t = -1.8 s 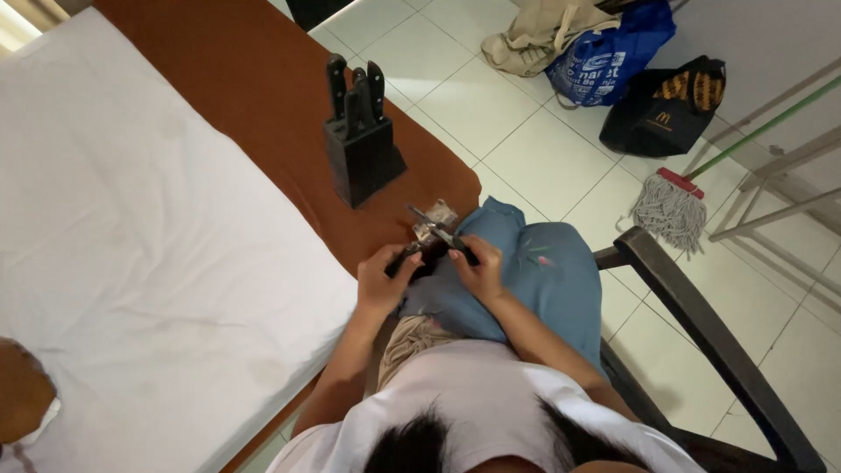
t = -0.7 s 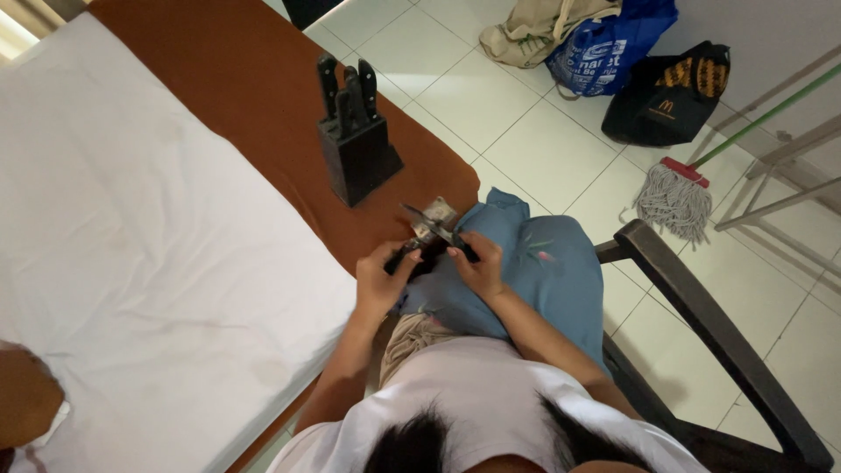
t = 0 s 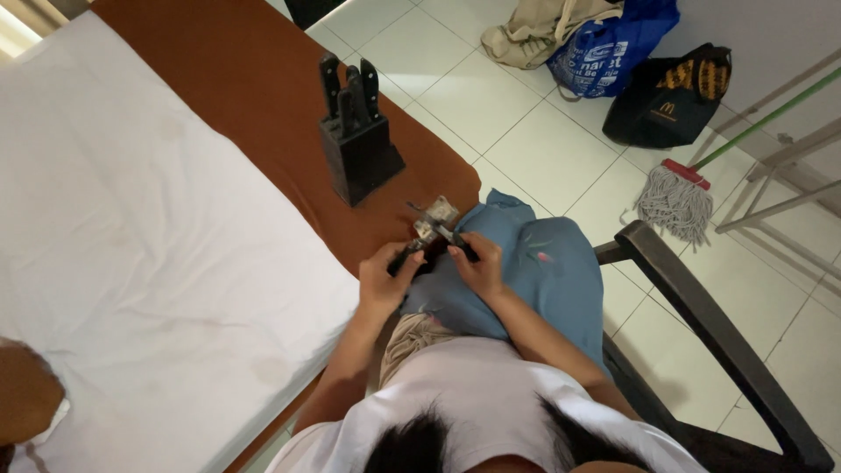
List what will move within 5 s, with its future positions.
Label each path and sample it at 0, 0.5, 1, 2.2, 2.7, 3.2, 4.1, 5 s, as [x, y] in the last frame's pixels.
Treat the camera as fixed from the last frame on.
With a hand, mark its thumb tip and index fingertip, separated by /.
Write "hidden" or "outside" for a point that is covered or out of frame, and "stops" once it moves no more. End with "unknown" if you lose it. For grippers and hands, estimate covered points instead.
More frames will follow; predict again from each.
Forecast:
metal knife sharpener with black handle: [424, 234] [395, 218] [429, 233] [409, 222] [411, 224] [396, 216] [402, 221] [414, 223]
left hand: [422, 251]/[415, 249] [394, 233]/[391, 229] [425, 249]/[419, 246] [408, 238]/[402, 230] [410, 241]/[402, 236] [397, 234]/[393, 230] [401, 236]/[395, 233] [409, 239]/[404, 236]

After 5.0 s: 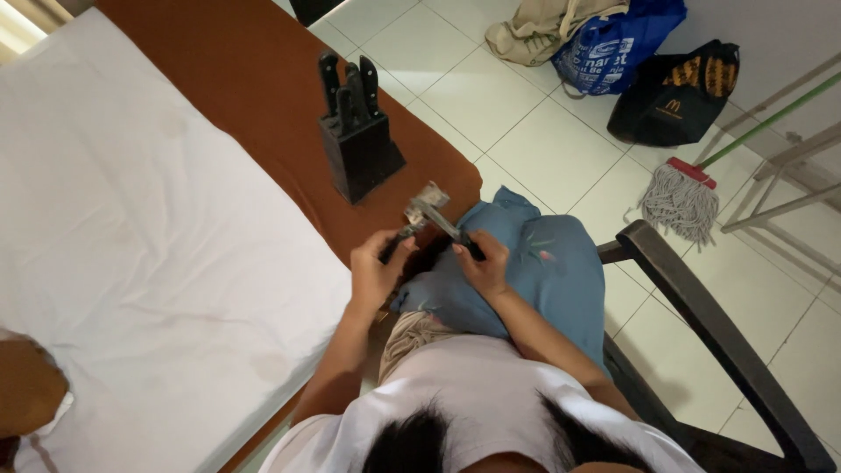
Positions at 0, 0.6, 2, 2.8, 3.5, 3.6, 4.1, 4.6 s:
metal knife sharpener with black handle: [415, 221] [423, 230] [405, 219] [424, 232] [432, 240] [433, 241] [404, 225] [429, 239]
left hand: [410, 237]/[406, 234] [422, 246]/[413, 244] [405, 234]/[400, 230] [423, 248]/[414, 244] [431, 256]/[422, 252] [432, 257]/[423, 255] [405, 242]/[401, 239] [426, 253]/[418, 247]

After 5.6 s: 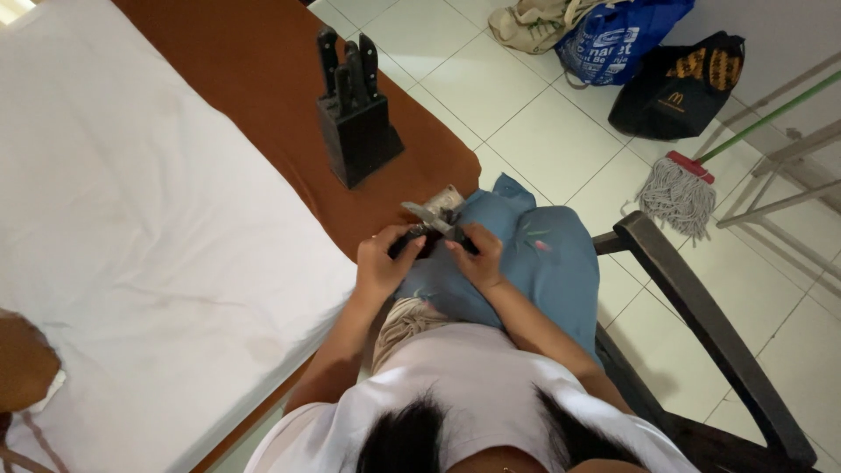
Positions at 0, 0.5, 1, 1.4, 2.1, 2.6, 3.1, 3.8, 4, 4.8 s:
metal knife sharpener with black handle: [426, 222] [401, 207] [430, 224] [397, 204] [413, 211] [405, 210] [411, 210] [430, 221] [421, 216] [433, 218]
left hand: [423, 237]/[413, 230] [401, 222]/[395, 217] [425, 238]/[415, 234] [395, 219]/[390, 214] [411, 225]/[406, 221] [402, 226]/[397, 224] [409, 223]/[402, 221] [429, 234]/[421, 233] [419, 228]/[412, 228] [431, 233]/[424, 231]
right hand: [445, 240]/[458, 237] [448, 233]/[457, 233] [450, 237]/[461, 237] [450, 231]/[460, 237] [447, 237]/[461, 237] [448, 231]/[455, 232] [452, 234]/[460, 233] [453, 230]/[458, 233] [458, 230]/[461, 233] [462, 231]/[463, 234]

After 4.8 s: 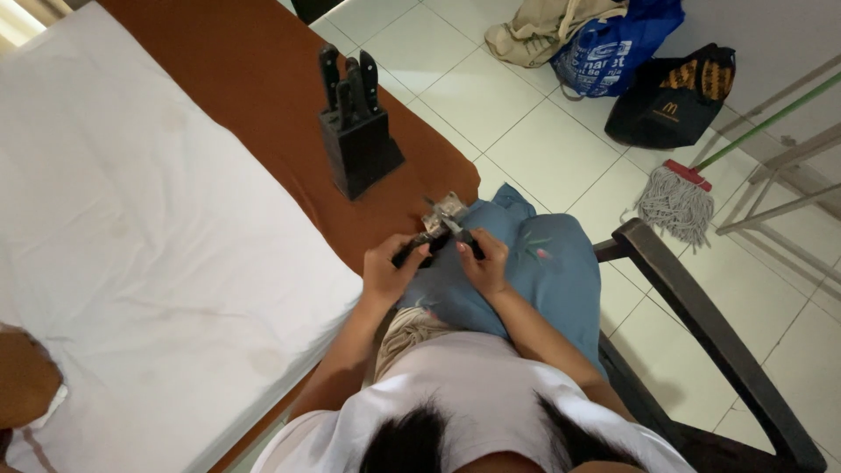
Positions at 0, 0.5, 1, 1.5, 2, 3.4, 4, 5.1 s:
metal knife sharpener with black handle: [432, 227] [404, 215] [425, 225] [421, 223] [410, 218] [421, 218] [409, 216] [433, 233]
left hand: [431, 242]/[424, 240] [401, 231]/[397, 228] [421, 239]/[412, 235] [420, 239]/[411, 235] [408, 234]/[404, 229] [419, 235]/[413, 232] [404, 234]/[401, 230] [433, 249]/[424, 244]

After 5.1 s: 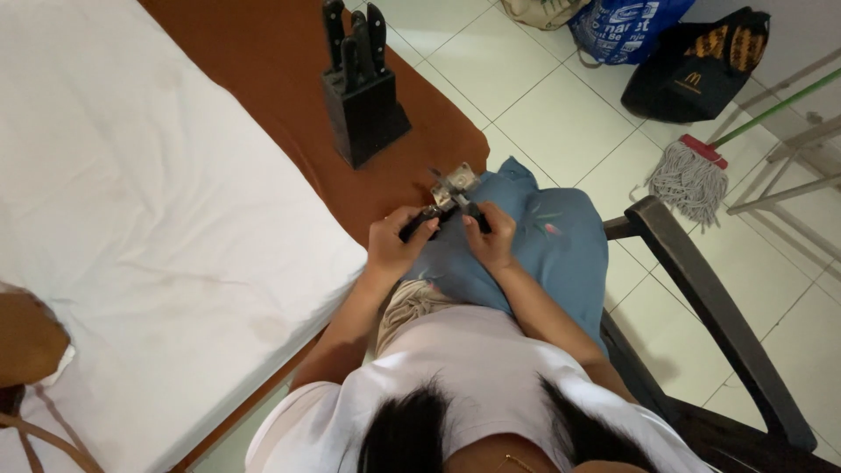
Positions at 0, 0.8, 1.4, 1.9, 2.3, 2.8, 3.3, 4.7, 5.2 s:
metal knife sharpener with black handle: [440, 202] [433, 194] [426, 176] [446, 199] [424, 187] [445, 206] [421, 189] [447, 203] [412, 182]
left hand: [440, 219]/[431, 214] [431, 213]/[424, 206] [425, 191]/[418, 186] [441, 214]/[434, 206] [424, 203]/[417, 198] [438, 225]/[431, 216] [420, 205]/[413, 201] [443, 221]/[437, 215] [410, 201]/[406, 199]
right hand: [467, 213]/[471, 216] [470, 211]/[473, 187] [472, 213]/[476, 189] [467, 214]/[470, 211] stops

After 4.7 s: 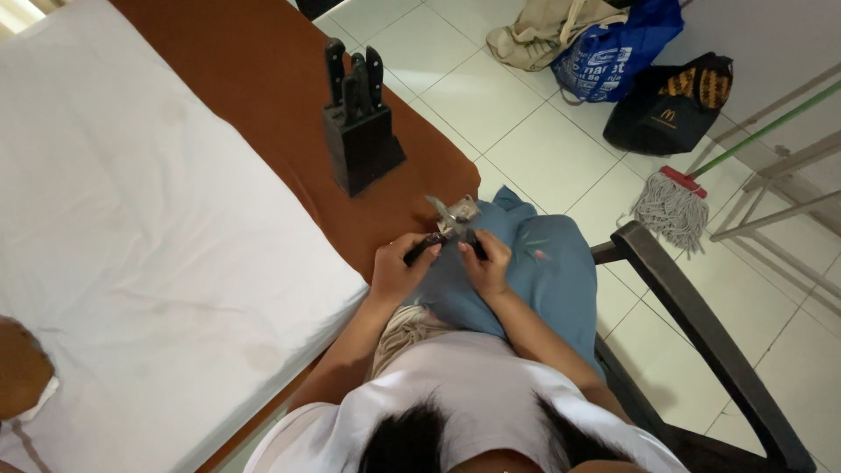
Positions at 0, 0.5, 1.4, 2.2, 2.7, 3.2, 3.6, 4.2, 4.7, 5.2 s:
small black-handled knife: [461, 230] [456, 226] [453, 227] [456, 229] [460, 230] [455, 229] [454, 226] [453, 228] [446, 218] [452, 226]
metal knife sharpener with black handle: [444, 230] [411, 210] [416, 210] [421, 217] [437, 228] [415, 213] [429, 220] [410, 208] [432, 222] [407, 206]
left hand: [440, 247]/[435, 242] [409, 228]/[405, 225] [414, 228]/[408, 221] [421, 233]/[414, 228] [436, 245]/[425, 238] [412, 228]/[406, 227] [427, 237]/[419, 233] [408, 224]/[402, 221] [429, 239]/[420, 237] [403, 222]/[399, 219]

